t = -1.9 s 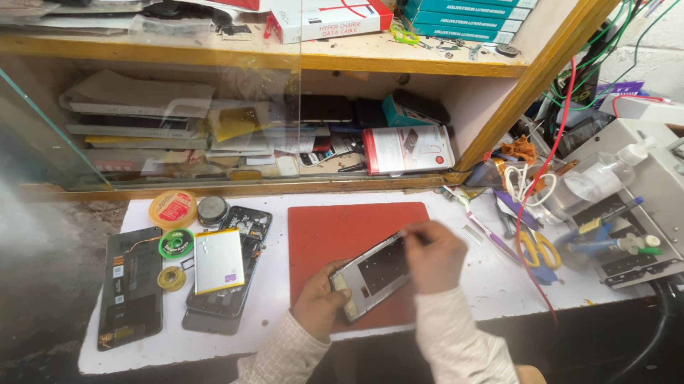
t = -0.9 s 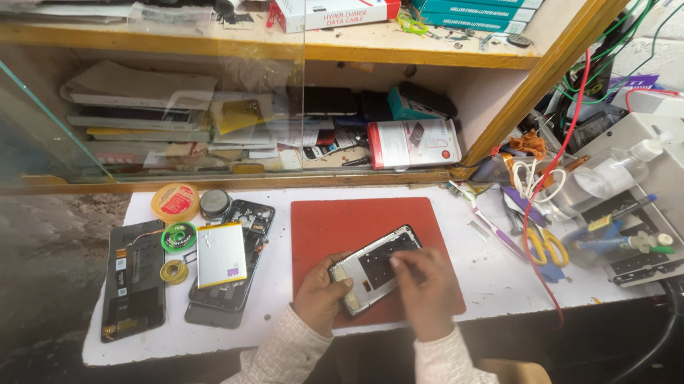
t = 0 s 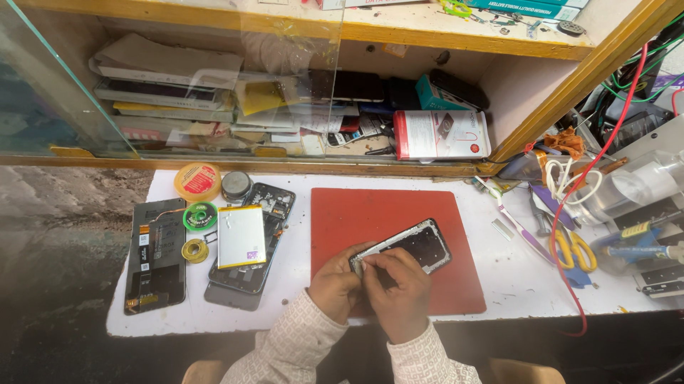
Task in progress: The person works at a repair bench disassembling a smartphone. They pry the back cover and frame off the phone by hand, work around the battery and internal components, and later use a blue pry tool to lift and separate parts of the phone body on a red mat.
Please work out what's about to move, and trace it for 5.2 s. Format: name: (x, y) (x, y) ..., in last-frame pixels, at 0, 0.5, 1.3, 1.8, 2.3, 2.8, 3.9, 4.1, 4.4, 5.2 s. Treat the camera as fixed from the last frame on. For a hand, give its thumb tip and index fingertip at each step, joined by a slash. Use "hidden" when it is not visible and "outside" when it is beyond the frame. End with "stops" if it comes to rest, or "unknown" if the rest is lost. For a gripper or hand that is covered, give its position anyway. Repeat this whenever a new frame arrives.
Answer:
smartphone frame with silver and black interior: (402, 252) (392, 261) (376, 259) (370, 259) stops
left hand: (358, 285)/(378, 246) (361, 275)/(369, 243) (322, 248)/(321, 244) (319, 248)/(315, 247) (319, 249)/(322, 245) (317, 251)/(320, 243) (317, 245)/(315, 242) (323, 246)/(322, 243) (333, 244)/(332, 241) (326, 243)/(326, 239)
right hand: (370, 264)/(370, 257) (419, 239)/(424, 235) (424, 233)/(424, 235) (417, 234)/(417, 236) stops

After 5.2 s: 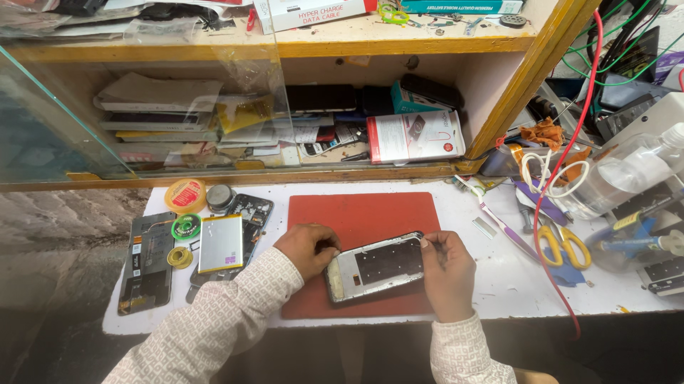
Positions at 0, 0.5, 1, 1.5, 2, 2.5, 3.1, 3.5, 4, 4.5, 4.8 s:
left hand: (334, 252)/(334, 248) (360, 251)/(335, 234) (331, 257)/(317, 243) (350, 251)/(336, 245) (344, 255)/(325, 250) (375, 246)/(342, 242) (396, 235)/(363, 228) (345, 251)/(342, 238) (374, 244)/(347, 234) (328, 257)/(331, 247) (325, 257)/(324, 243)

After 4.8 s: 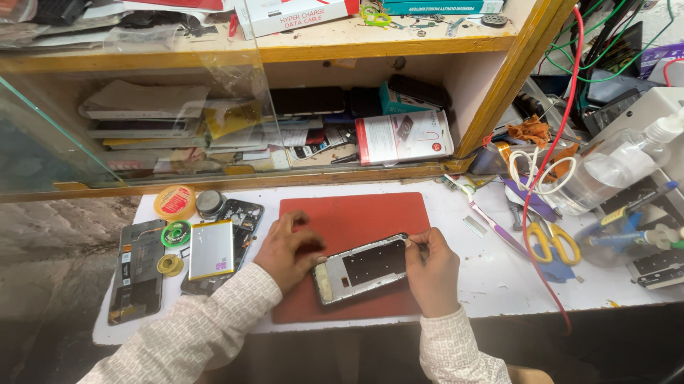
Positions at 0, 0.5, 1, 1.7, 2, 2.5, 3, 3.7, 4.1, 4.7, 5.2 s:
smartphone frame with silver and black interior: (363, 270) (367, 268) (357, 270) (365, 271) (361, 272) (362, 273) (362, 272) (366, 270) (364, 268) (359, 269) (345, 268)
left hand: (322, 259)/(319, 245) (379, 239)/(377, 200) (335, 251)/(348, 223) (379, 240)/(370, 201) (353, 249)/(359, 208) (331, 257)/(331, 244) (316, 259)/(315, 255) (318, 260)/(313, 256) (300, 255)/(293, 256) (307, 267)/(306, 264) (284, 260)/(274, 251)

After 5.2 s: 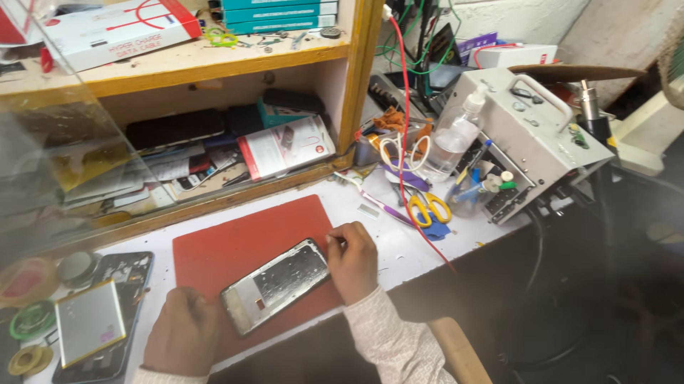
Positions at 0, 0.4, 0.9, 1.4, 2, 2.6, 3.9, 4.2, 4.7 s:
smartphone frame with silver and black interior: (276, 287) (274, 283) (266, 285) (272, 280) (306, 270) (321, 262) (321, 274) (315, 277) (315, 278)
blue-handled metal pry tool: hidden hidden hidden hidden (365, 240) (308, 286) (324, 283) (367, 256) (375, 257)
left hand: (207, 302)/(194, 296) (255, 330)/(225, 278) (249, 328)/(208, 277) (238, 314)/(218, 274) (272, 289)/(263, 265) (291, 294)/(285, 266) (291, 296)/(284, 271) (285, 299)/(280, 273) (285, 300)/(281, 276)
right hand: (330, 237)/(333, 236) (348, 240)/(348, 235) (465, 155)/(469, 156) (472, 151)/(486, 138) (403, 237)/(406, 237) (301, 294)/(291, 283) (312, 282)/(308, 265) (353, 255)/(353, 241) (360, 252)/(362, 241)

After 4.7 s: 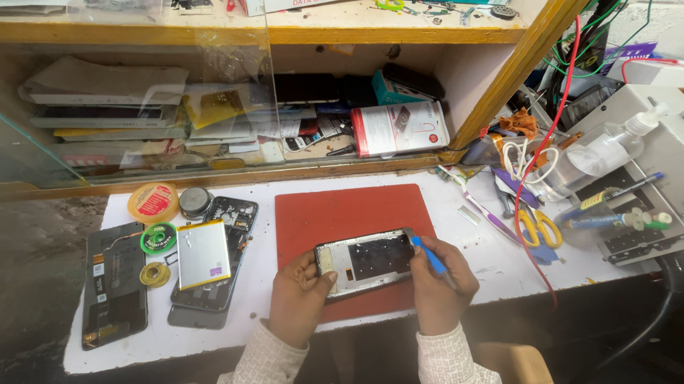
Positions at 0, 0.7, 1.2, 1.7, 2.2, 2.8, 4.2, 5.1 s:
blue-handled metal pry tool: (433, 259) (426, 256) (395, 267) (402, 264) (426, 263) (425, 243) (430, 242) (421, 241)
left hand: (333, 276)/(333, 251) (330, 275)/(328, 252) (328, 274)/(327, 250) (329, 275)/(329, 251) (329, 279)/(313, 250) (385, 306)/(373, 256) (387, 303)/(381, 266) (384, 299)/(378, 264)
right hand: (418, 250)/(423, 239) (413, 248)/(420, 238) (389, 258)/(393, 244) (393, 257)/(397, 243) (411, 253)/(406, 242) (400, 242)/(399, 230) (411, 245)/(408, 234) (402, 246)/(399, 233)

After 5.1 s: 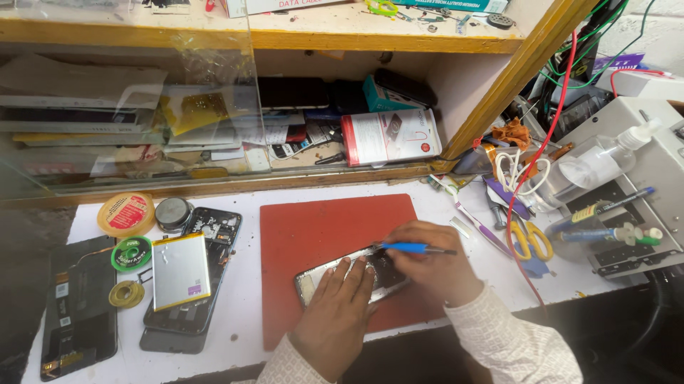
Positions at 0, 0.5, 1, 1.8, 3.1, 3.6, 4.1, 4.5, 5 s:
smartphone frame with silver and black interior: (354, 276) (350, 278) (351, 275) (344, 270) (329, 270) stops
blue-handled metal pry tool: (410, 247) (391, 257) (403, 241) (438, 267) (378, 291) (377, 291) (380, 292) (380, 291) hidden
left hand: (374, 306)/(367, 270) (371, 307)/(366, 270) (370, 306)/(365, 268) (354, 278)/(348, 255) (343, 230)/(337, 228) (342, 224)/(337, 223) (343, 220)/(337, 218) (336, 214)/(334, 213) (334, 209)/(335, 209)
right hand: (391, 253)/(389, 240) (381, 260)/(377, 248) (388, 248)/(386, 238) (416, 260)/(416, 248) (360, 283)/(366, 264) stops

